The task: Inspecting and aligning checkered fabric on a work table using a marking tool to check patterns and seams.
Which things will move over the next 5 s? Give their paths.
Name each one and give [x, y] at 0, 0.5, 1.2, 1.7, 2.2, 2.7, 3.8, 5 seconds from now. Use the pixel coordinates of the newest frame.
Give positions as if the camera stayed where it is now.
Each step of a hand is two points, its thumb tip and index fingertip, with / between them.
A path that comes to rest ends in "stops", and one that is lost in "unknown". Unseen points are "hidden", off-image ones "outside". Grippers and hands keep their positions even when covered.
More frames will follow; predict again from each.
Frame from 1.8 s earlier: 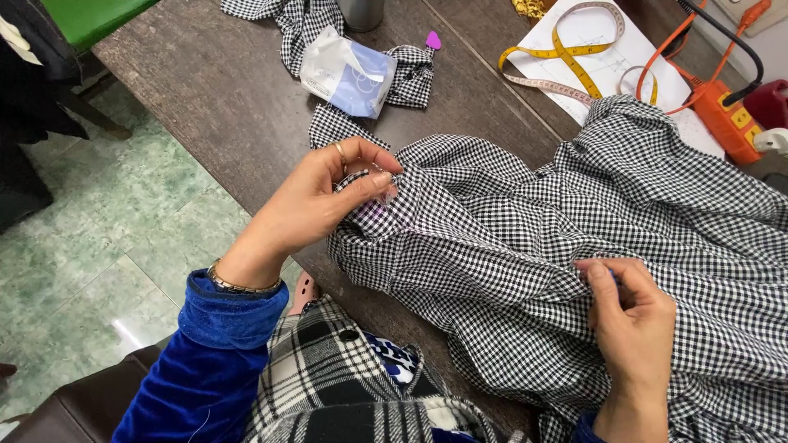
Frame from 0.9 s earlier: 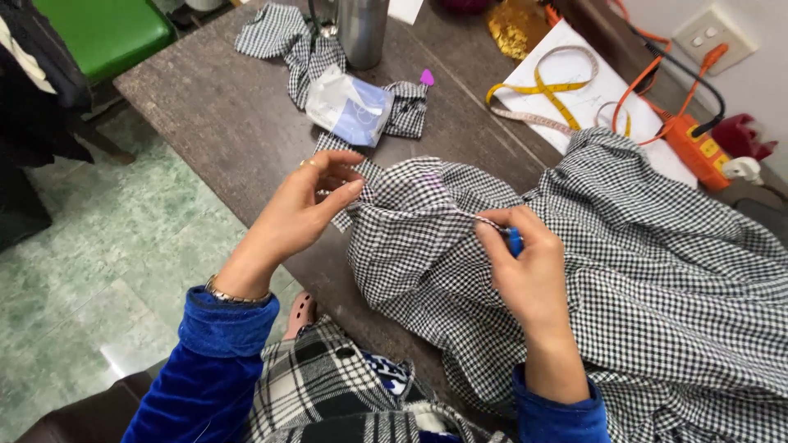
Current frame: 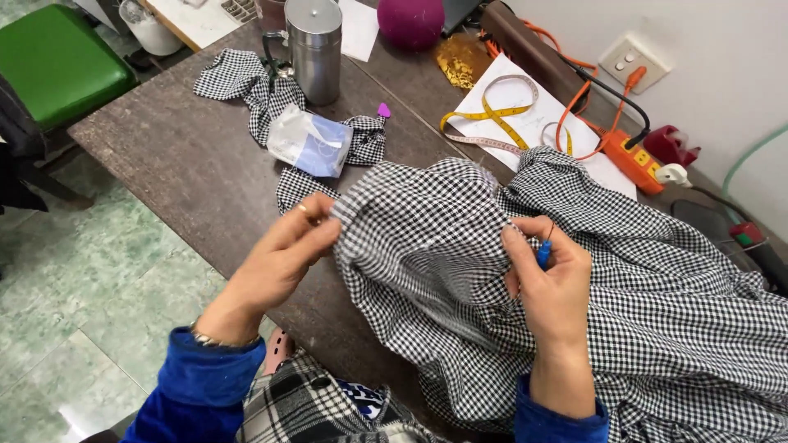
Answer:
black-and-white checkered shirt: [591, 295] [536, 281] [532, 282] [530, 282] [528, 276] [533, 281] [504, 281] [501, 276]
small blue-handled tool: [544, 252] [469, 296] [475, 254] [460, 240] [442, 254] [469, 230] [533, 239] [380, 243]
left hand: [340, 222]/[352, 218] [332, 243]/[347, 249] [343, 293]/[335, 277] [328, 263]/[317, 246] [344, 234]/[330, 212] [307, 236]/[299, 207] [338, 274]/[350, 269] [332, 339]/[335, 344]
right hand: [512, 232]/[508, 227] [437, 288]/[431, 278] [444, 243]/[434, 233] [426, 237]/[426, 239] [408, 251]/[406, 260] [440, 215]/[427, 212] [505, 227]/[506, 219] [362, 266]/[367, 255]

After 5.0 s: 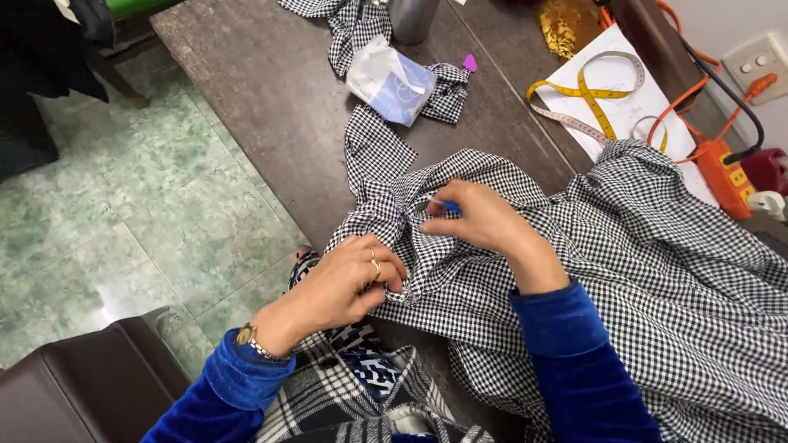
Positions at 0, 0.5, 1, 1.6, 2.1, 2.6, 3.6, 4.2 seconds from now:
black-and-white checkered shirt: [579, 271] [627, 296] [643, 317] [695, 318] [681, 367] [677, 366] [731, 388] [682, 383]
small blue-handled tool: [449, 207] [527, 206] [536, 287] outside outside outside outside outside
left hand: [386, 291]/[389, 297] [408, 264]/[418, 272] [440, 263]/[436, 285] [590, 177]/[586, 189] [598, 245]/[610, 242] [573, 226]/[541, 214] [611, 180]/[585, 194] [563, 200]/[561, 212]
right hand: [426, 226]/[431, 216] [491, 201]/[495, 197] [507, 290]/[505, 271] outside outside outside/[696, 435] outside outside

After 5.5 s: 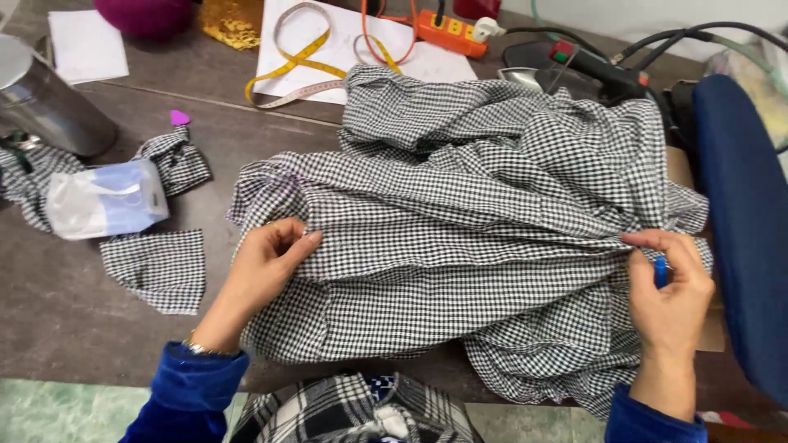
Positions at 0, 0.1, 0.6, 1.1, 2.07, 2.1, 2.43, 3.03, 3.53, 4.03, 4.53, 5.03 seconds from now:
black-and-white checkered shirt: [480, 221] [486, 221] [481, 223] [482, 220] [476, 230] [476, 230] [476, 230] [476, 230] [476, 230] [476, 230] [466, 223] [462, 226]
small blue-handled tool: [660, 269] [663, 271] [583, 259] [580, 247] [564, 300] [561, 299] [557, 298] [546, 296] [534, 296] [396, 280] [458, 240] [452, 251]
right hand: [641, 252]/[627, 238] [643, 249]/[630, 239] [549, 238]/[553, 217] [560, 219]/[555, 204] [543, 265]/[519, 268] [541, 265]/[517, 270] [533, 270]/[516, 288] [522, 270]/[506, 281] [509, 271]/[497, 296] [367, 287]/[368, 263] [430, 236]/[429, 230] [428, 251]/[424, 246]

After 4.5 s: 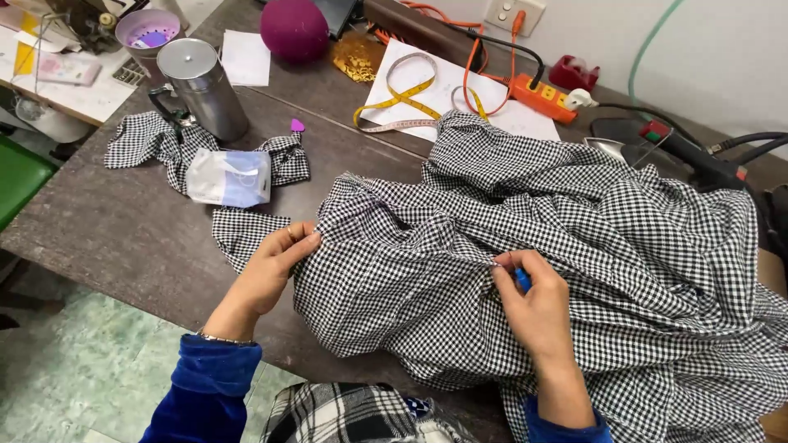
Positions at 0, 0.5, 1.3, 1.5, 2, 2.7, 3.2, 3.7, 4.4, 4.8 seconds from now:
small blue-handled tool: [522, 279] [514, 289] [499, 293] [508, 290] [532, 285] [560, 287] [560, 291] [560, 294] stops
left hand: [321, 234]/[325, 245] [315, 238]/[320, 237] [409, 251]/[422, 227] [417, 255]/[418, 240] [400, 181]/[397, 176] [385, 206]/[384, 193] [395, 208]/[382, 189] [353, 202]/[344, 182] [378, 208]/[374, 188] [375, 215]/[359, 205]
right hand: [496, 270]/[495, 263] [490, 283]/[487, 278] [478, 290]/[474, 285] [486, 286]/[482, 280] [508, 272]/[504, 267] [533, 278]/[532, 272] [533, 283]/[533, 277] [534, 286]/[534, 281] [539, 289]/[537, 283] [532, 292]/[531, 286]

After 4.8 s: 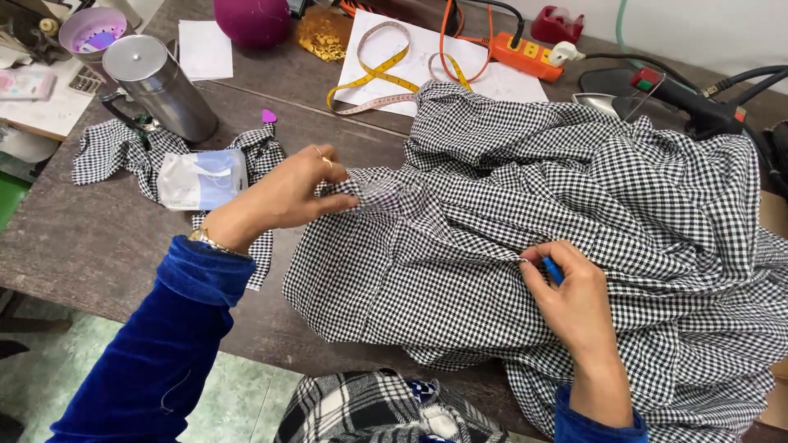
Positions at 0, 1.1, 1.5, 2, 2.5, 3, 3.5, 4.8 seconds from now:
black-and-white checkered shirt: [533, 234] [531, 233] [532, 230] [536, 227] [530, 236] [533, 239] [534, 237] [509, 230]
small blue-handled tool: [552, 269] [546, 267] [472, 256] [468, 267] [441, 216] [449, 233] [474, 236] hidden
left hand: [352, 205]/[335, 196] [307, 170]/[311, 162] [387, 221]/[360, 158] [399, 239]/[388, 224] [362, 293]/[351, 285] [362, 301]/[354, 294] stops
right hand: [525, 266]/[523, 260] [520, 263]/[511, 248] [448, 254]/[445, 236] [442, 263]/[436, 256] [421, 229]/[421, 216] [432, 244]/[438, 240] [458, 249]/[457, 239] unknown

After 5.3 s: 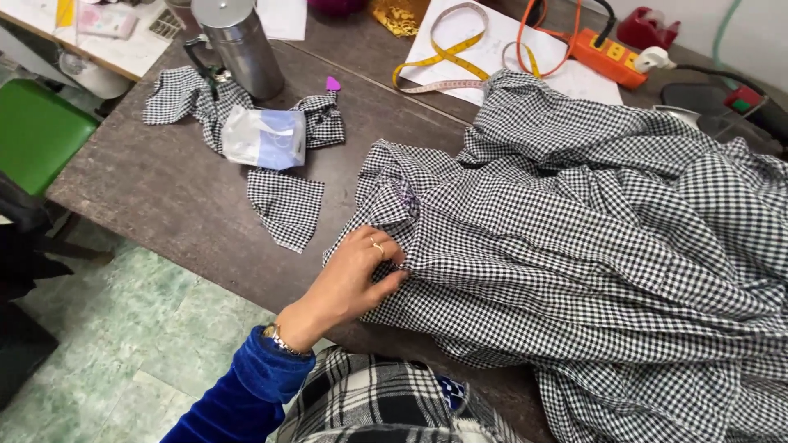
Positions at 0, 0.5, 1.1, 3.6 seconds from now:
black-and-white checkered shirt: [573, 240] [579, 248] [591, 256] [684, 170]
left hand: [403, 277]/[400, 269] [400, 271]/[402, 260] [403, 250]/[406, 232] [335, 56]/[350, 43]

